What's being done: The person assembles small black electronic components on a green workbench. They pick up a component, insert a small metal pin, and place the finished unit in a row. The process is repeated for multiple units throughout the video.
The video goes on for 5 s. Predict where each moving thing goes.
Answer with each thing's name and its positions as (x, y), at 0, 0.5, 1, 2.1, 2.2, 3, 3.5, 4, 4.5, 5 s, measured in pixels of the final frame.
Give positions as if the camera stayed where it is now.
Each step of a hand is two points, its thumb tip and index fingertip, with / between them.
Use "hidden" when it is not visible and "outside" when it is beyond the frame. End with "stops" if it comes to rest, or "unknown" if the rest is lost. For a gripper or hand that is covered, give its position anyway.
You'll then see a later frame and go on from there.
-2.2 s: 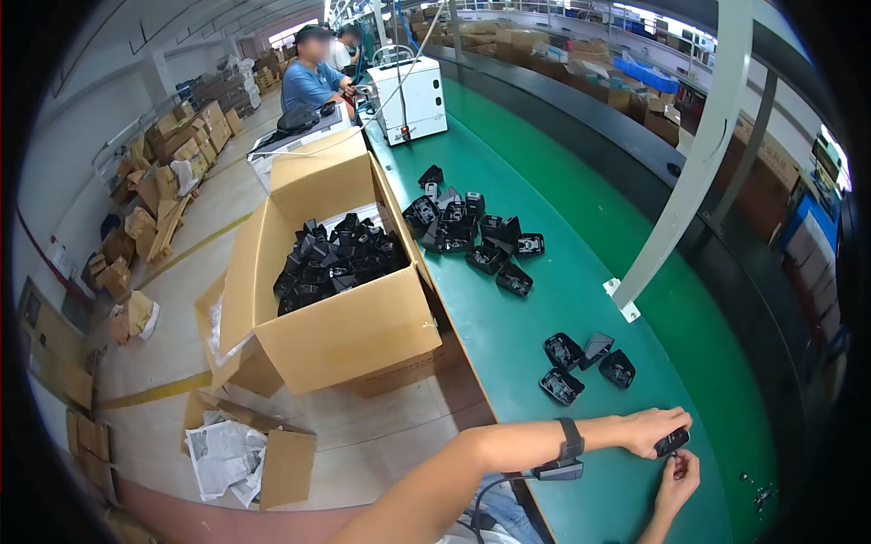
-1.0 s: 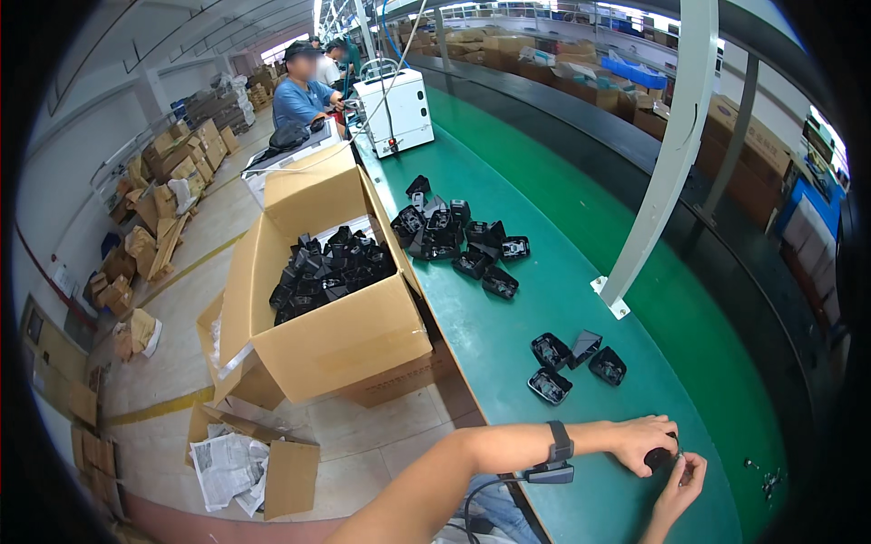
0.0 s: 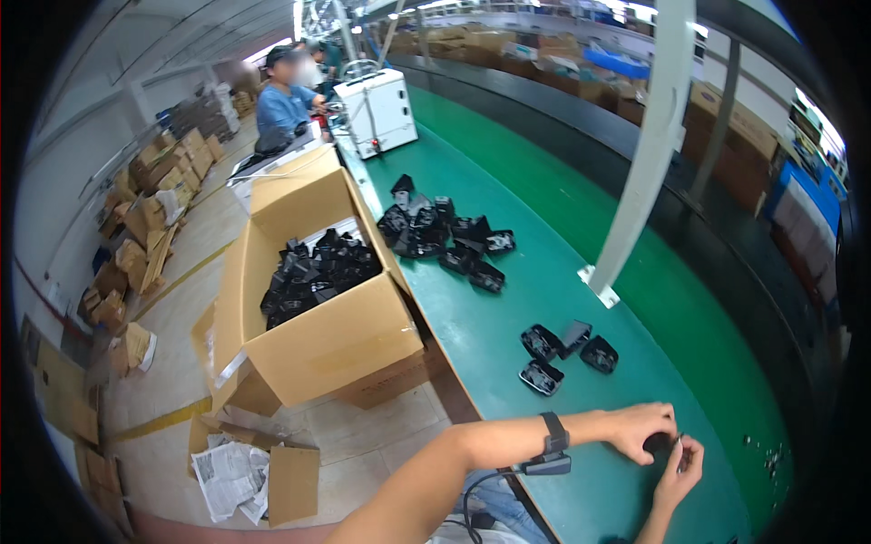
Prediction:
black plastic housing: (657, 443) (707, 423) (708, 430) (653, 431) (652, 431) (705, 397) (733, 370) (729, 361) stops
black plastic housing: (599, 354) (599, 354) (599, 354) (599, 354) (599, 354) (599, 354) (608, 347) (629, 387) (658, 406) (666, 402)
small wired pin component: (747, 441) (747, 441) (747, 441) (747, 441) (747, 441) (747, 441) (747, 441) (741, 417) (702, 417) (695, 422)
left hand: (643, 459)/(669, 436) (638, 458)/(675, 406) (638, 463)/(675, 413) (648, 464)/(683, 403) (648, 465)/(684, 403) (665, 410)/(680, 359) (608, 372)/(611, 333) (614, 415)/(643, 371) (642, 420)/(671, 390) (657, 402)/(675, 386)
right hand: (680, 443)/(680, 439) (655, 443)/(664, 441) (656, 448)/(664, 446) (645, 461)/(653, 441) (645, 460)/(652, 441) (685, 415)/(679, 399) (694, 366)/(702, 352) (735, 419)/(738, 408) (687, 417)/(689, 411) (666, 424)/(674, 418)

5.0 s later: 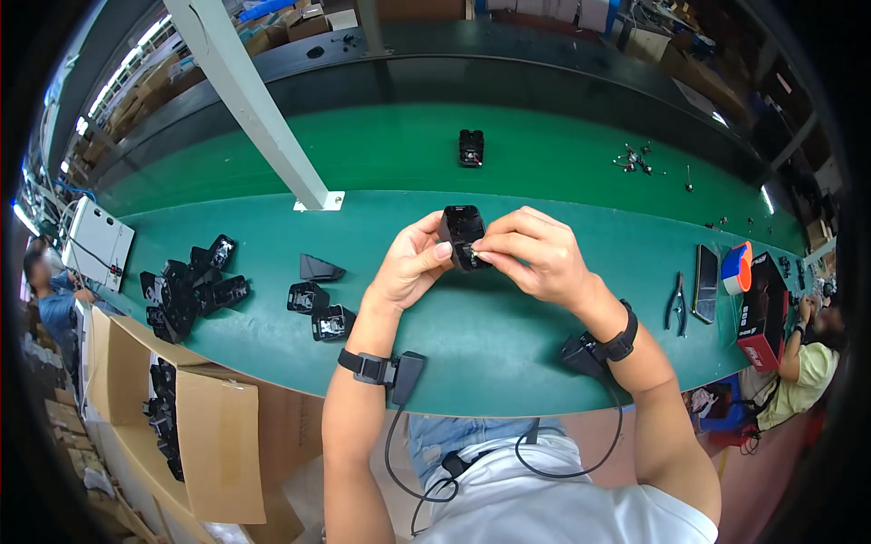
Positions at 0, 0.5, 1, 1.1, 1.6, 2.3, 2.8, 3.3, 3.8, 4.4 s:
black plastic housing: (464, 237) (481, 241) (481, 232) (493, 198) (508, 151) (481, 149) stops
black plastic housing: (333, 322) (333, 322) (333, 322) (333, 322) (337, 323) (336, 356) (398, 330) (501, 237) (493, 221) (491, 239)
small wired pin component: hidden hidden hidden hidden hidden hidden hidden (607, 172) (541, 197) (506, 242)
small wired pin component: hidden hidden hidden hidden hidden (618, 169) (582, 185) (561, 185) stops
left hand: (452, 246)/(466, 212) (462, 247)/(470, 214) (468, 231)/(459, 216) (456, 247)/(443, 226) (361, 343)/(342, 308) (356, 353)/(349, 341) (422, 345)/(399, 306) (514, 259)/(505, 203) (502, 254)/(503, 187) (467, 218)/(505, 216)
right hand: (486, 255)/(485, 244) (490, 263)/(485, 251) (489, 259)/(479, 243) (498, 217)/(492, 208) (514, 158)/(516, 138) (617, 174)/(626, 162) (604, 179)/(603, 176) (603, 176)/(604, 169) (551, 195)/(545, 190) (509, 252)/(512, 245)

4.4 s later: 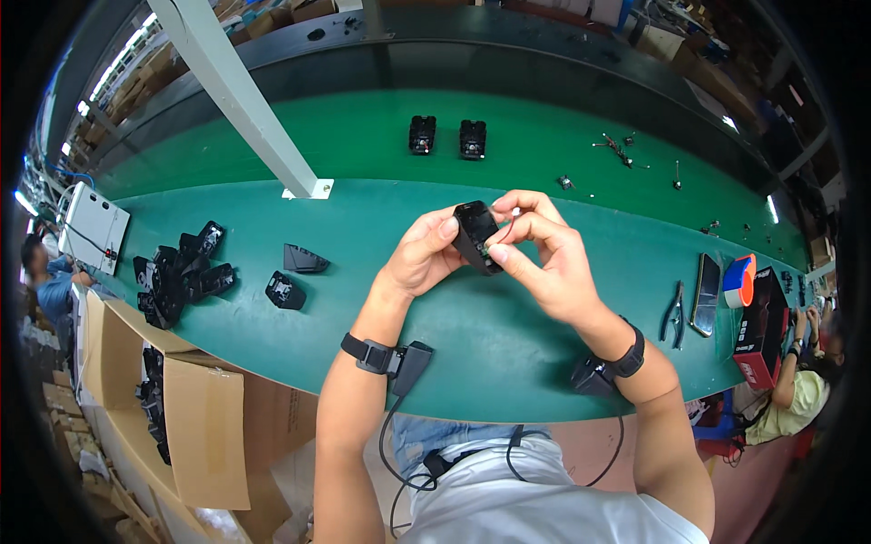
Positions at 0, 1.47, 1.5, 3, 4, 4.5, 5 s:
black plastic housing: (478, 237) (491, 224) (494, 224) (468, 138) stops
black plastic housing: (303, 260) (303, 260) (303, 260) (488, 217) (485, 227) (482, 222) (473, 221)
small wired pin component: (565, 182) (565, 182) (565, 182) (533, 176) (505, 210) (487, 232) hidden
left hand: (451, 216)/(494, 213) (460, 201)/(492, 212) (462, 201)/(493, 211) (499, 244)/(483, 191) (497, 260)/(487, 199) (496, 254)/(486, 190) (502, 238)/(486, 183)
right hand: (494, 254)/(498, 246) (494, 273)/(483, 246) (494, 273)/(484, 246) (537, 177)/(535, 172) (503, 241)/(509, 241) (494, 235)/(493, 230) (498, 244)/(481, 225)

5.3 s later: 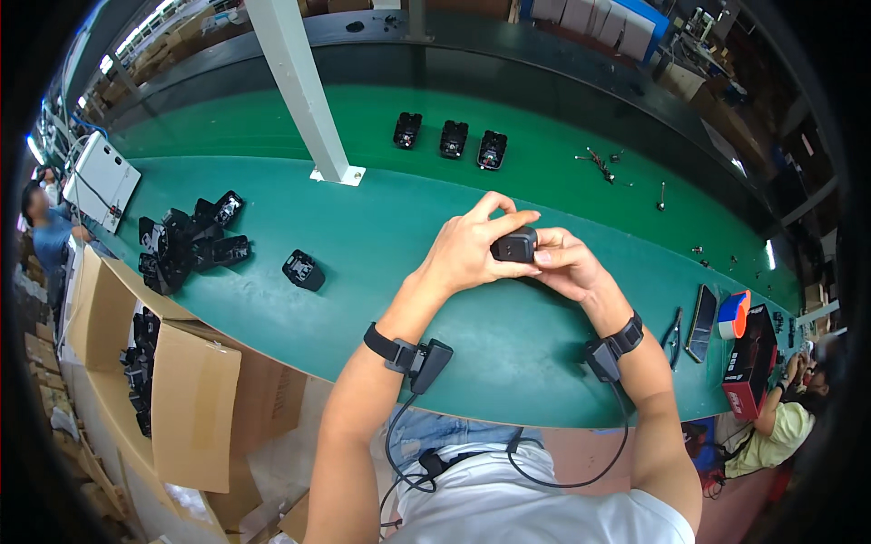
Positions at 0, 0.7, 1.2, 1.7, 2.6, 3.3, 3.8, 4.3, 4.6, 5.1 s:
black plastic housing: (514, 246) (515, 246) (518, 244) (517, 246) (506, 159) (484, 150) stops
black plastic housing: (303, 271) (303, 271) (303, 271) (303, 271) (303, 276) (483, 265) (497, 245) (507, 247) (501, 262) (519, 244)
small wired pin component: hidden hidden hidden hidden hidden (558, 201) (548, 246) (543, 248) (536, 258) (549, 258)
left hand: (531, 273)/(532, 217) (534, 266)/(528, 217) (530, 260)/(522, 220) (532, 262)/(527, 220) (324, 281)/(300, 245) (481, 283)/(495, 221) (500, 270)/(506, 229) (507, 277)/(514, 218) (510, 293)/(524, 227) (506, 241)/(527, 226)
right hand: (535, 251)/(518, 249) (531, 245)/(521, 255) (530, 247)/(523, 246) (529, 245)/(518, 252) (516, 168)/(524, 149) (560, 211)/(563, 201) (555, 253)/(554, 236) (551, 252)/(549, 242) (546, 258)/(543, 250) (553, 263)/(553, 254)

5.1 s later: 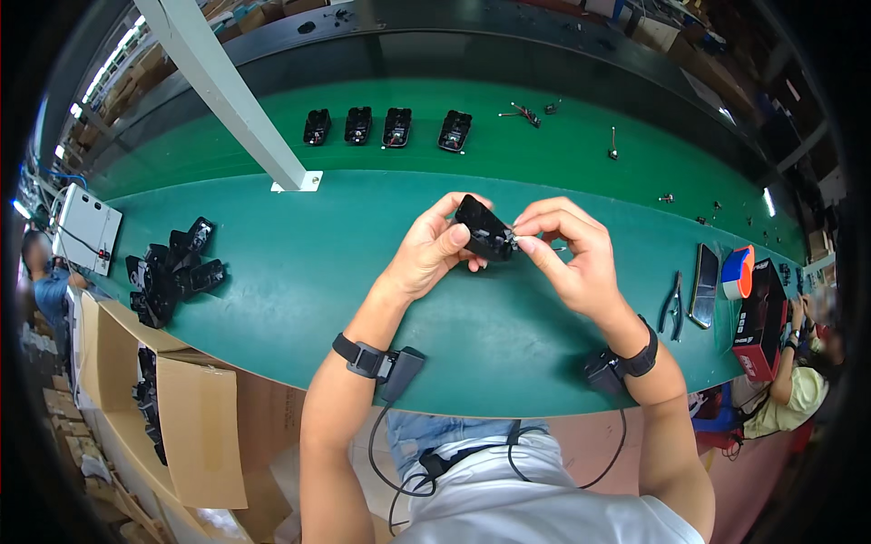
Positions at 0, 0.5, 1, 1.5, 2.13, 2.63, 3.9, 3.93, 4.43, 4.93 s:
black plastic housing: (485, 228) (489, 251) (492, 250) (488, 238) (491, 234) (485, 216) (446, 128) stops
black plastic housing: (207, 275) (207, 275) (207, 275) (207, 275) (207, 275) (207, 275) (325, 242) (351, 239) (424, 228) (440, 238)
small wired pin component: (516, 241) (496, 264) hidden hidden hidden hidden hidden hidden hidden hidden
small wired pin component: hidden hidden hidden hidden hidden hidden (518, 139) (525, 148) (513, 209) (497, 243)
left hand: (462, 230)/(491, 207) (468, 224)/(500, 225) (487, 225)/(502, 238) (476, 209)/(500, 223) (474, 199)/(502, 226) (463, 196)/(467, 184) (346, 247)/(331, 220) (371, 244)/(358, 213) (441, 251)/(424, 191) (452, 273)/(448, 200)
right hand: (521, 246)/(520, 236) (507, 271)/(510, 260) (515, 267)/(521, 259) (502, 271)/(497, 251) (496, 267)/(493, 246) (495, 226)/(481, 224) (521, 138)/(515, 126) (527, 145)/(519, 132) (517, 214)/(509, 204) (505, 248)/(504, 241)

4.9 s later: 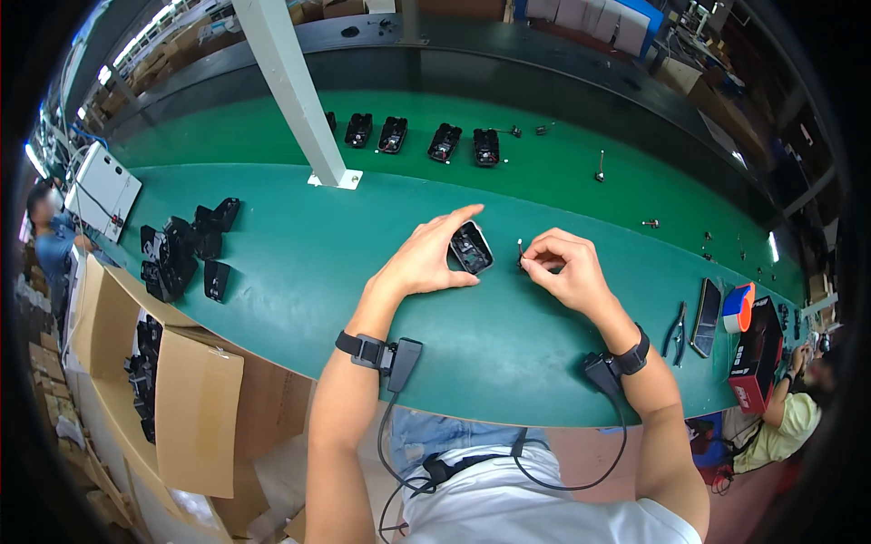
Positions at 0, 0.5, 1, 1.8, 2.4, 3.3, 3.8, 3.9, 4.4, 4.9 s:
black plastic housing: (470, 248) (502, 284) (505, 277) (514, 335) (473, 300) (492, 289) (495, 265) (496, 264) (486, 152) (469, 159)
small wired pin component: (521, 258) (521, 272) (526, 279) (504, 289) (489, 295) hidden hidden hidden hidden hidden
left hand: (476, 283)/(480, 213) (512, 315)/(521, 272) (515, 316)/(527, 255) (536, 256)/(548, 263) (468, 296)/(464, 249) (487, 262)/(487, 236) (489, 231)/(486, 232) (488, 230)/(486, 231) (255, 255)/(225, 233) (237, 290)/(218, 272)
right hand: (529, 263)/(529, 257) (532, 278)/(532, 269) (533, 282)/(532, 266) (500, 331)/(497, 318) (526, 283)/(518, 261) (501, 324)/(496, 301) (507, 287)/(501, 277) (506, 289)/(503, 279) (481, 171)/(491, 159) (479, 122)/(479, 110)

